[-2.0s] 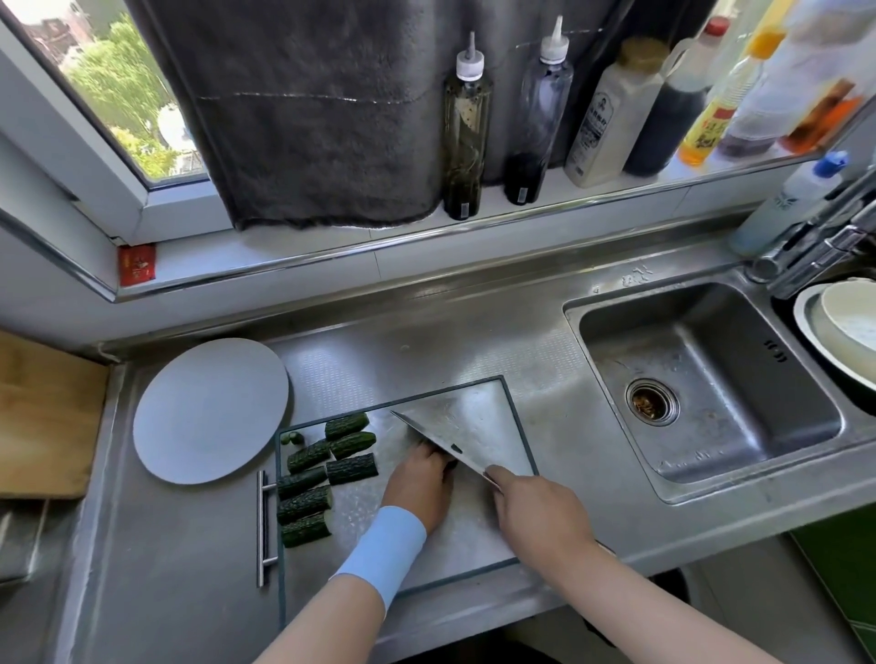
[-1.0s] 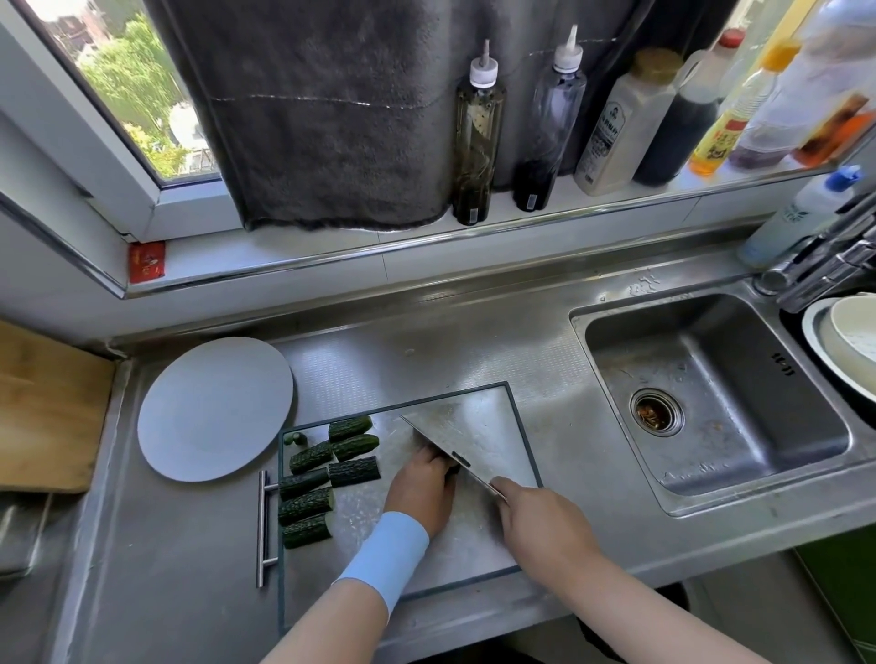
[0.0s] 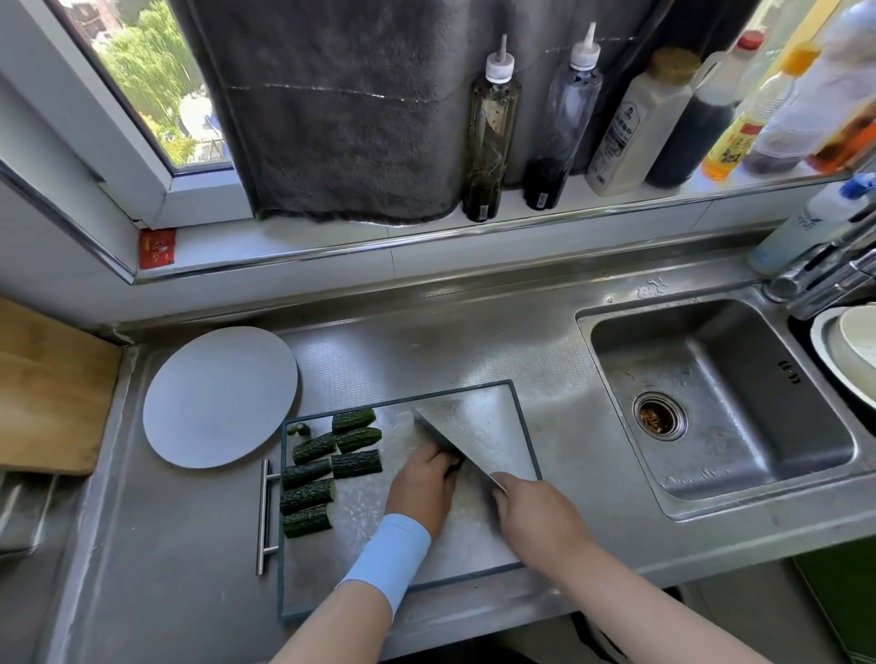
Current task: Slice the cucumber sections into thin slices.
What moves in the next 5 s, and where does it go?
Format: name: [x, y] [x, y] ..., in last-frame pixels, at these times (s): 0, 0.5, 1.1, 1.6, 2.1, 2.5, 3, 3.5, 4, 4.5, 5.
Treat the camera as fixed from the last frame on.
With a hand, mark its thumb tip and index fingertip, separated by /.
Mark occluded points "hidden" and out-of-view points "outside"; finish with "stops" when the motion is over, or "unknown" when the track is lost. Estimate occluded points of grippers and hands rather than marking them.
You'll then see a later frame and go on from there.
steel cleaver: [463, 446] [459, 454] [453, 444] [464, 462] [454, 450] [464, 466] [454, 452] [464, 468] [452, 457] [457, 460] [448, 465]
right hand: [499, 486]/[489, 487] [505, 498]/[495, 492] [490, 482]/[480, 479] [507, 500]/[499, 502] [496, 490]/[488, 494] [510, 503]/[503, 507] [495, 492]/[488, 498] [507, 503]/[501, 511] [494, 495]/[487, 495] [498, 501]/[492, 510] [499, 505]/[491, 506]

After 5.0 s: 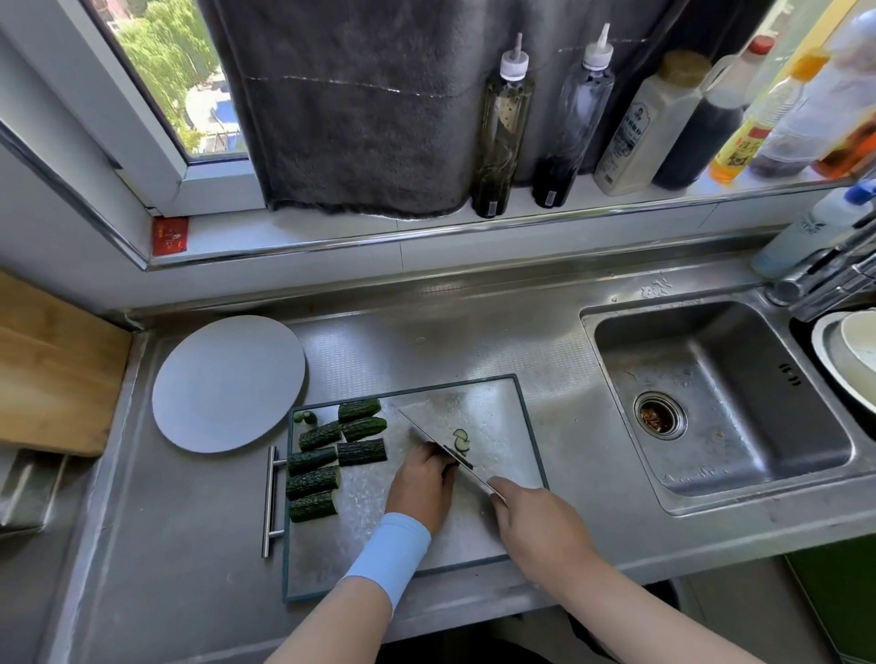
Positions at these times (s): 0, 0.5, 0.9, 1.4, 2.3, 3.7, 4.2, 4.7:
right hand: [502, 494]/[494, 495] [489, 481]/[478, 479] [500, 493]/[493, 495] [488, 482]/[479, 488] [486, 485]/[474, 484] [502, 507]/[502, 518] [485, 486]/[475, 491] [502, 506]/[497, 511]

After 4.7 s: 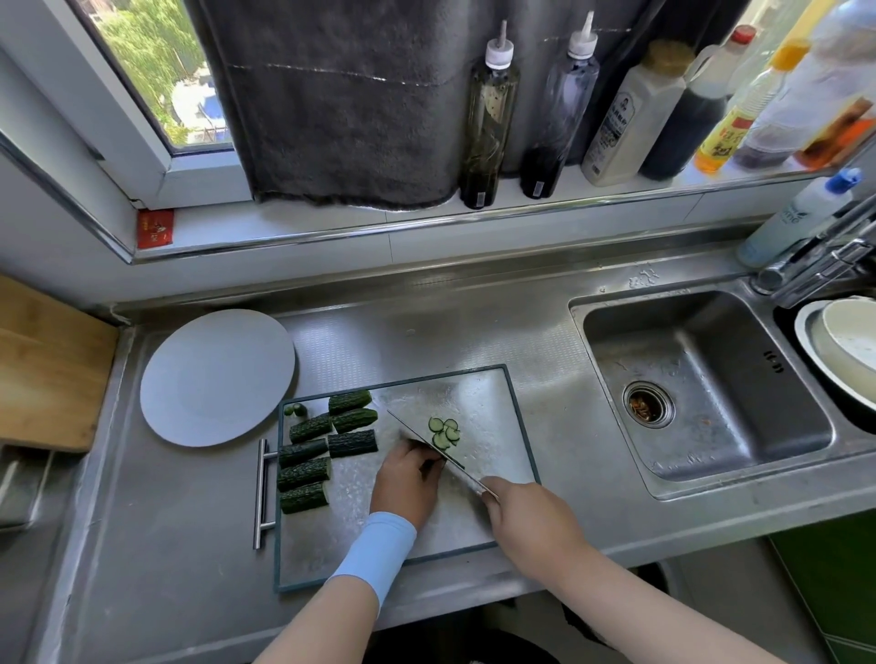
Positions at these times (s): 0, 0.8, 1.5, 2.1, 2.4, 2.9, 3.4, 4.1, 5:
steel cleaver: [445, 456] [441, 455] [435, 447] [436, 449] [433, 447] [440, 453] [434, 451] [431, 445] [441, 463]
right hand: [491, 493]/[486, 498] [490, 496]/[486, 503] [480, 486]/[474, 497] [480, 488]/[473, 498] [477, 485]/[472, 498] [485, 491]/[484, 508] [477, 489]/[474, 501] [474, 486]/[465, 496] [488, 501]/[491, 519]

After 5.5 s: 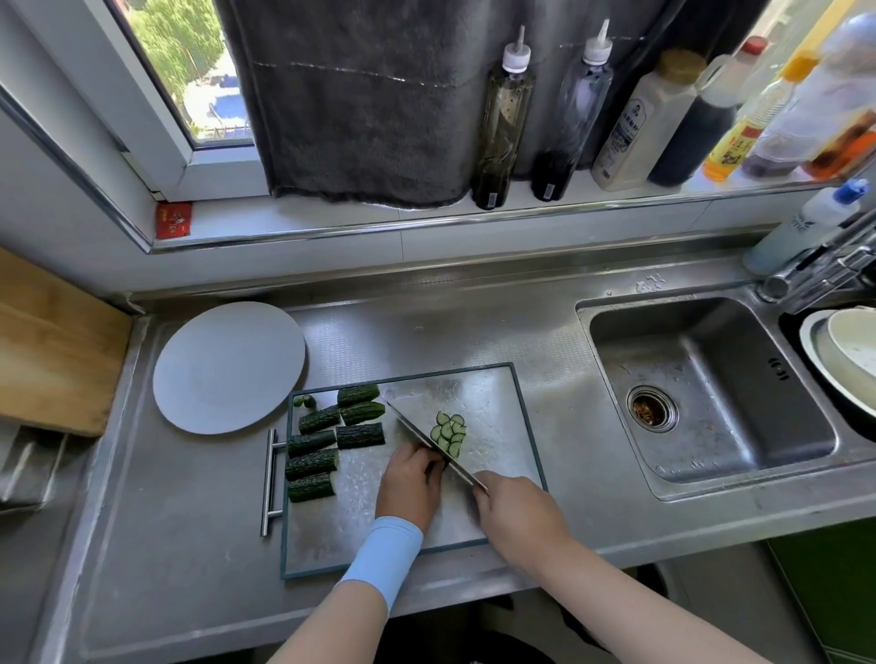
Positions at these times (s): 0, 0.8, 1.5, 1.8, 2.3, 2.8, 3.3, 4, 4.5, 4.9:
steel cleaver: [439, 448] [449, 457] [436, 443] [446, 456] [438, 445] [453, 461] [449, 458] stops
right hand: [482, 484]/[479, 499] [494, 490]/[499, 511] [476, 478]/[470, 492] [492, 492]/[495, 513] [479, 480]/[478, 502] [497, 498]/[502, 520] [493, 494]/[501, 520] [491, 493]/[496, 517] stops

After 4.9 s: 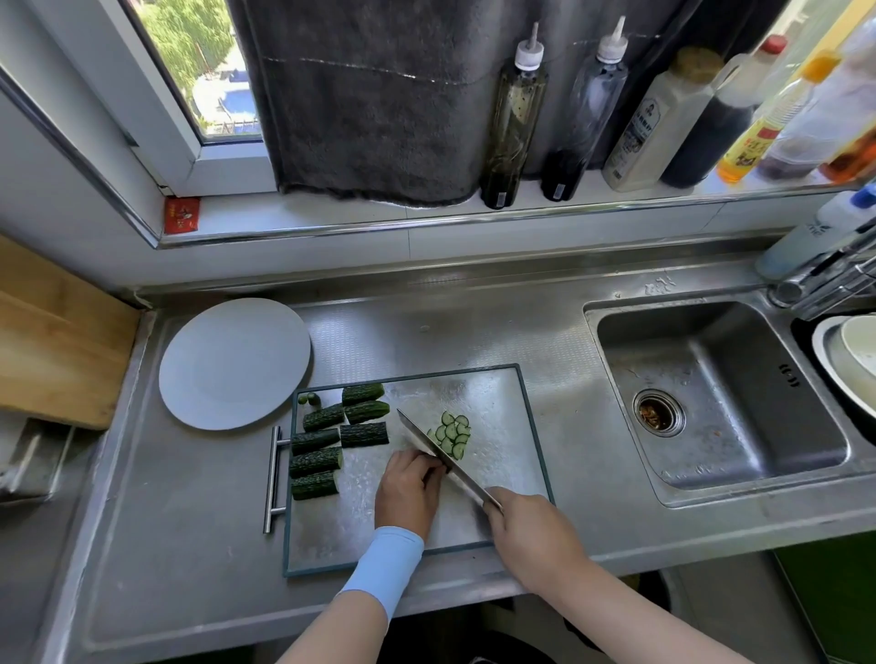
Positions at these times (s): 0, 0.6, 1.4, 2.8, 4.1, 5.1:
left hand: [439, 474]/[439, 470] [438, 475]/[439, 471] [437, 474]/[437, 469] [437, 476]/[438, 470] [345, 422]/[350, 418] [405, 424]/[443, 419]
right hand: [493, 499]/[496, 520] [489, 497]/[488, 515] [499, 506]/[507, 529] [496, 504]/[500, 529] [508, 473]/[502, 442] [514, 461]/[506, 448]

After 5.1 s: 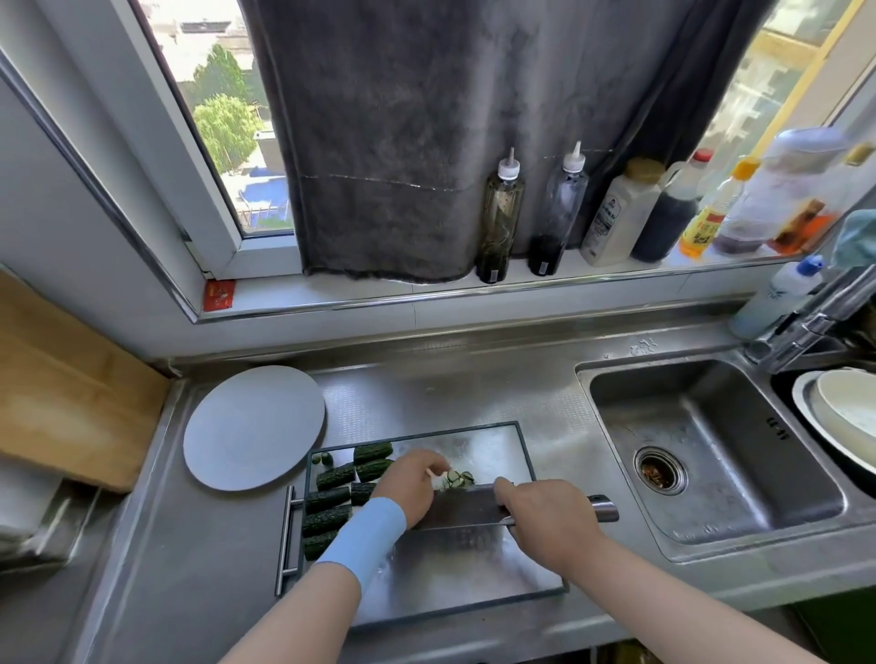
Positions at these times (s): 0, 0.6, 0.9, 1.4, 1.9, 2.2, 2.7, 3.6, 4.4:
steel cleaver: [468, 508] [471, 522] [480, 514] [474, 492] [473, 485] [479, 476] [461, 478] [455, 480] [442, 498]
dark green cucumber section: [364, 493] [364, 493] [371, 493] [382, 493] [404, 504] [434, 511] [446, 493] [443, 503] [438, 523]
pile of thin cucumber slices: [457, 481] [461, 487] [467, 479] [482, 467] stops
left hand: [413, 478]/[449, 472] [367, 462]/[393, 449] [384, 492]/[401, 475] [364, 506]/[374, 469] [403, 504]/[405, 485] [439, 513]/[436, 492] [447, 505]/[447, 496] [439, 535]/[442, 524] [436, 548]/[437, 544]
right hand: [517, 510]/[509, 497] [513, 535]/[528, 544] [518, 533]/[536, 554] [508, 519]/[522, 541] [506, 509]/[509, 517] [512, 504]/[509, 519] [493, 512]/[481, 508] [491, 518]/[484, 527] [486, 530]/[484, 547]

